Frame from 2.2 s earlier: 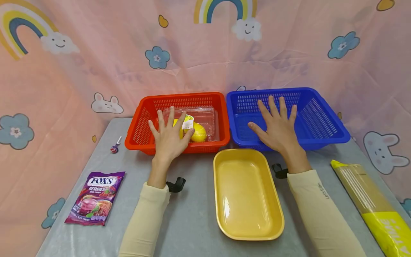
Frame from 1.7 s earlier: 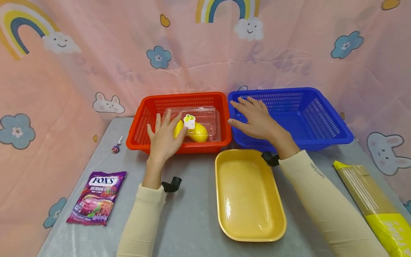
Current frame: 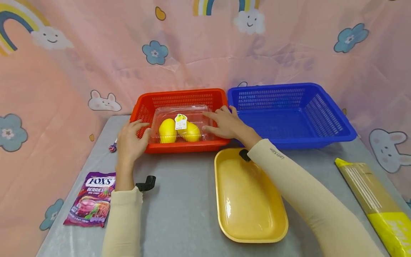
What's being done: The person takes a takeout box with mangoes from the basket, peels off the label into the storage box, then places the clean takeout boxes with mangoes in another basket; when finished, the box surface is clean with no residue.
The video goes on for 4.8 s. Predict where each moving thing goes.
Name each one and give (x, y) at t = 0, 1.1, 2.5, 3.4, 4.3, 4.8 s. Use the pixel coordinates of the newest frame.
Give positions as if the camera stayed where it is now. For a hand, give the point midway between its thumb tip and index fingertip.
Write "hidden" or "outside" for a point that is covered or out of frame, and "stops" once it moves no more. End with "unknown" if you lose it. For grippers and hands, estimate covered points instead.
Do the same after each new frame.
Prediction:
clear plastic takeout box with two mangoes: (182, 126) (181, 122) (186, 119) (168, 196) (171, 186) (172, 185)
small white and yellow label: (181, 121) (179, 119) (185, 114) (163, 191) (170, 180) (171, 179)
left hand: (155, 126) (151, 130) (149, 130) (149, 133) stops
right hand: (208, 121) (205, 117) (221, 117) (200, 184) (204, 183) (205, 177)

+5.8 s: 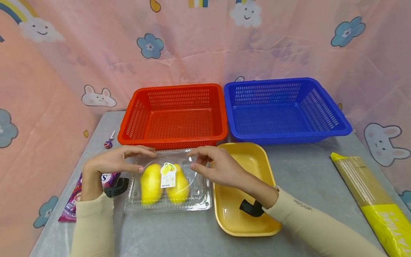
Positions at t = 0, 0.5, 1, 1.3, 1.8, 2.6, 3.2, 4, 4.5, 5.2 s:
small white and yellow label: (168, 176) (168, 176) (169, 177) (169, 176) (169, 177) (241, 167) (236, 185) (228, 188) stops
right hand: (195, 162) (176, 164) (175, 167) (174, 166) (176, 168) (243, 160) (239, 179) (234, 184) (231, 186) (244, 164)

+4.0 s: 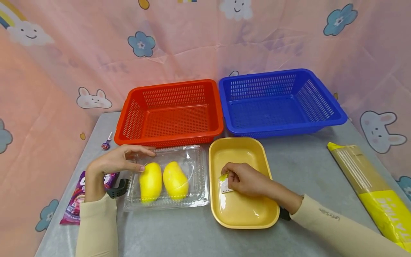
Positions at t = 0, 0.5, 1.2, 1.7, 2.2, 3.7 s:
clear plastic takeout box with two mangoes: (167, 178) (167, 178) (166, 179) (167, 179) (163, 183) (160, 157)
left hand: (157, 163) (157, 163) (155, 162) (153, 161) (149, 161) (132, 136)
right hand: (232, 179) (229, 181) (240, 159) (275, 108) (302, 106) (306, 111)

